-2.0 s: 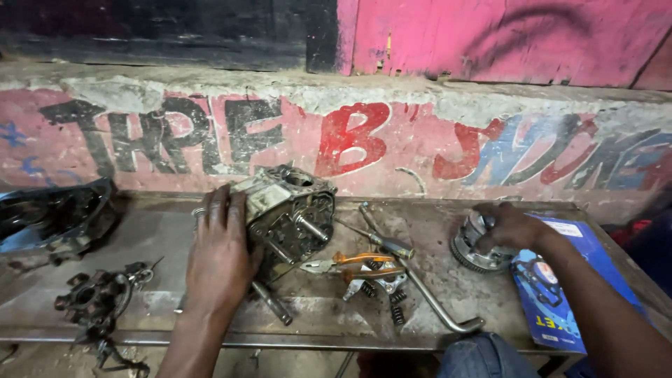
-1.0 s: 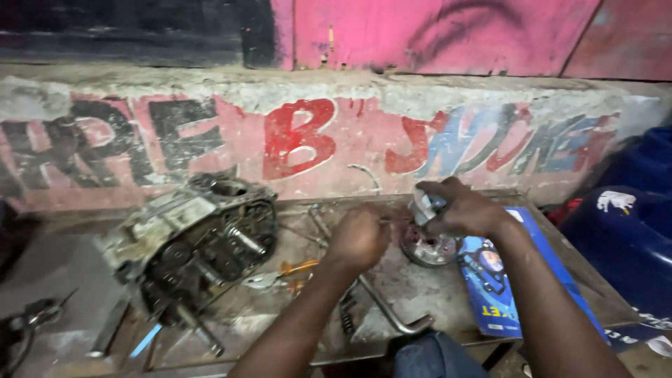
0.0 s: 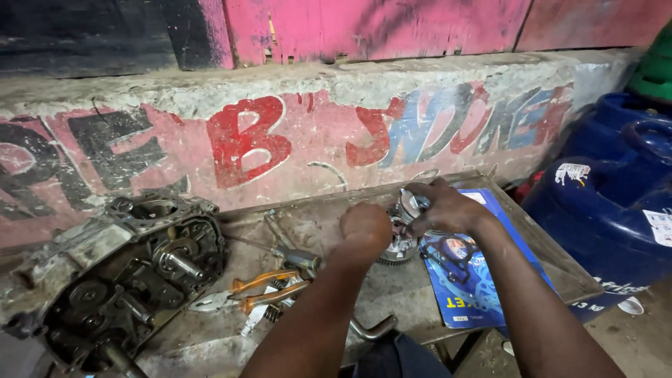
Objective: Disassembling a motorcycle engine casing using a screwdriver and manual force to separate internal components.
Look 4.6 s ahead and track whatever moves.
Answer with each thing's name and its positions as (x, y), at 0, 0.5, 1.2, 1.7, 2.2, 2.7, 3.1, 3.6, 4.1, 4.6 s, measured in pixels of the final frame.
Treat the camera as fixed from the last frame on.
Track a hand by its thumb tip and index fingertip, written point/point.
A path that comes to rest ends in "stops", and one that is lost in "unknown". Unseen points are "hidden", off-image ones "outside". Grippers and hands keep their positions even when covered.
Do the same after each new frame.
round metal clutch hub with plates: (416, 206) (412, 206) (386, 219) (384, 228) (380, 240) stops
small dark metal clip: hidden hidden hidden (133, 325) (41, 338) (32, 331) (35, 331) (1, 333) hidden hidden
left hand: (380, 222)/(374, 226) (376, 221)/(372, 225) (256, 321)/(260, 316) (168, 319)/(170, 310) (26, 350)/(40, 334) (25, 345)/(34, 339) (13, 348)/(22, 343) outside/(12, 353) outside/(64, 362) (84, 362)/(83, 334)
right hand: (409, 238)/(407, 190) (406, 239)/(406, 189) (380, 244)/(380, 198) (314, 242)/(321, 196) (53, 334)/(57, 330) (45, 332)/(41, 327) (63, 331)/(49, 316) (64, 330)/(51, 316) (73, 329)/(67, 324) (74, 332)/(59, 331)

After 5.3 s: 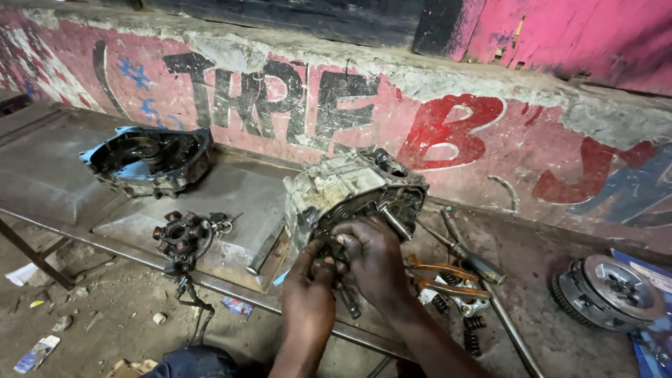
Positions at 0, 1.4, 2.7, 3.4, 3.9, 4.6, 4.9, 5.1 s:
long screwdriver with dark handle: (460, 251) (460, 251) (460, 251) (460, 251) (456, 245) (420, 234) (356, 260) (354, 257)
left hand: (328, 260)/(322, 240) (337, 243)/(342, 241) (334, 244)/(319, 219) (335, 226)/(328, 223) (339, 229)/(330, 222) (331, 252)/(322, 238) (337, 277)/(340, 277) (333, 274)/(339, 274)
right hand: (348, 240)/(334, 232) (352, 233)/(344, 221) (346, 224)/(341, 219) (393, 212)/(395, 205) (468, 254)/(459, 246) (411, 251)/(412, 249) (341, 281)/(337, 266) (336, 275)/(340, 274)

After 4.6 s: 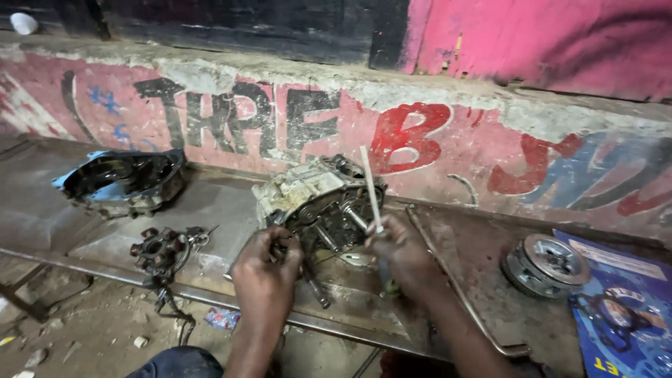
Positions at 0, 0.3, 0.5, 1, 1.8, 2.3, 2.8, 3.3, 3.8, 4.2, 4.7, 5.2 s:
long screwdriver with dark handle: (378, 226) (321, 253) (319, 250) (331, 235) (314, 232) (315, 231) (303, 218) (300, 215) (301, 210) (302, 209) (308, 212) (341, 249)
left hand: (296, 245)/(287, 234) (302, 266)/(305, 267) (299, 265)/(304, 264) (290, 255)/(287, 243) (294, 259)/(295, 243) (294, 254)/(293, 237) (294, 254)/(292, 235) (297, 240)/(303, 233) (295, 235)/(295, 224) (303, 227)/(291, 226) (305, 231)/(298, 232) (300, 227)/(296, 230)
right hand: (368, 239)/(368, 237) (306, 271)/(303, 258) (302, 266)/(305, 264) (310, 247)/(311, 243) (302, 240)/(304, 232) (303, 235)/(302, 237) (311, 233)/(306, 225) (310, 233)/(306, 211) (310, 227)/(307, 206) (302, 222)/(304, 218) (305, 225)/(308, 214) (324, 255)/(329, 249)

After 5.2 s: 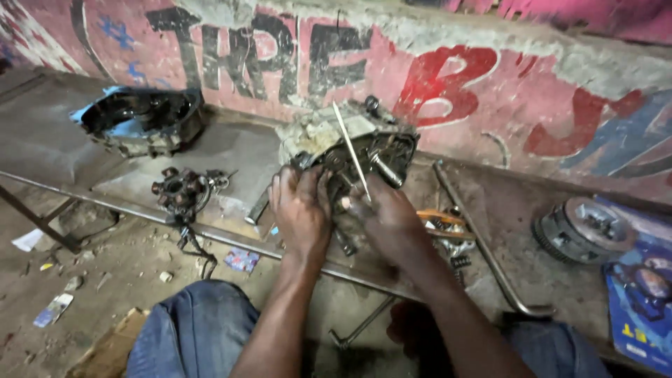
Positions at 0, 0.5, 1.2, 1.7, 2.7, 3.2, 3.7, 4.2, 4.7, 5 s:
long screwdriver with dark handle: (369, 197) (361, 238) (355, 236) (357, 236) (346, 232) (419, 223) (369, 239) (359, 248) (366, 245) (373, 244)
left hand: (326, 172)/(321, 174) (321, 178)/(318, 177) (321, 180)/(319, 176) (321, 180)/(306, 173) (329, 169)/(311, 148) (295, 168)/(294, 156) (314, 208)/(306, 197) (321, 199)/(318, 191) (322, 182)/(334, 193) (329, 187)/(325, 182)
right hand: (350, 203)/(355, 197) (353, 240)/(347, 261) (345, 235)/(341, 252) (347, 238)/(338, 244) (327, 240)/(329, 256) (401, 215)/(408, 238) (353, 238)/(354, 250) (350, 255)/(354, 262) (349, 243)/(356, 257) (359, 242)/(361, 254)

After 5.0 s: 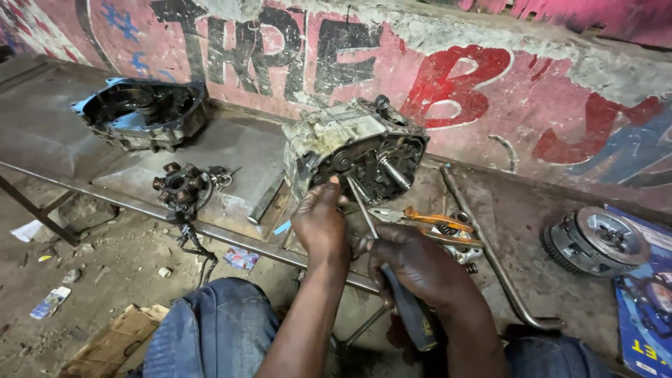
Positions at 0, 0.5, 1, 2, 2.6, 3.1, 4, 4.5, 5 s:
long screwdriver with dark handle: (380, 248) (377, 241) (386, 231) (383, 223) (374, 227) (366, 222) (369, 229) (366, 228) (359, 233)
left hand: (335, 187)/(331, 182) (337, 182)/(342, 193) (335, 181)/(343, 187) (331, 193)/(320, 183) (334, 188)/(338, 190) (333, 187)/(339, 188) (331, 195)/(326, 193) (333, 187)/(300, 144) (337, 183)/(306, 144)
right hand: (365, 245)/(368, 258) (361, 250)/(365, 258) (386, 250)/(370, 233) (388, 236)/(377, 246) (366, 221)/(351, 223) (354, 222)/(341, 231) (360, 217)/(346, 222) (353, 214)/(336, 224) (351, 226)/(339, 233)

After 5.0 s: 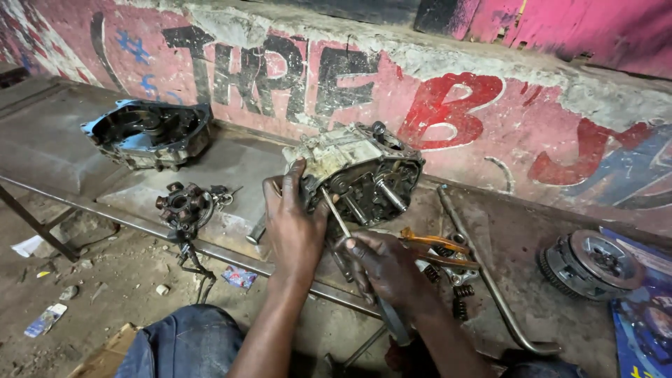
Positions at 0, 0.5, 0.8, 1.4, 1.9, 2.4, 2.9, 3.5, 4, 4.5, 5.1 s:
long screwdriver with dark handle: (356, 252) (355, 251) (355, 251) (354, 251) (352, 248) (355, 245) (395, 220) (410, 228) (390, 230) (350, 227) (354, 229)
left hand: (335, 204)/(305, 167) (322, 206)/(296, 162) (325, 204)/(300, 163) (324, 202)/(300, 163) (327, 202)/(286, 169) (328, 194)/(288, 170) (333, 193)/(303, 168) (335, 201)/(304, 165) (332, 206)/(329, 160) (338, 200)/(293, 156) (332, 201)/(287, 163)
right hand: (348, 245)/(336, 252) (345, 246)/(335, 253) (345, 247)/(338, 255) (342, 246)/(343, 263) (342, 245)/(337, 256) (350, 238)/(331, 246) (389, 208)/(376, 215) (395, 216)/(379, 221) (378, 219)/(376, 231) (347, 204)/(339, 209) (348, 205)/(342, 201)

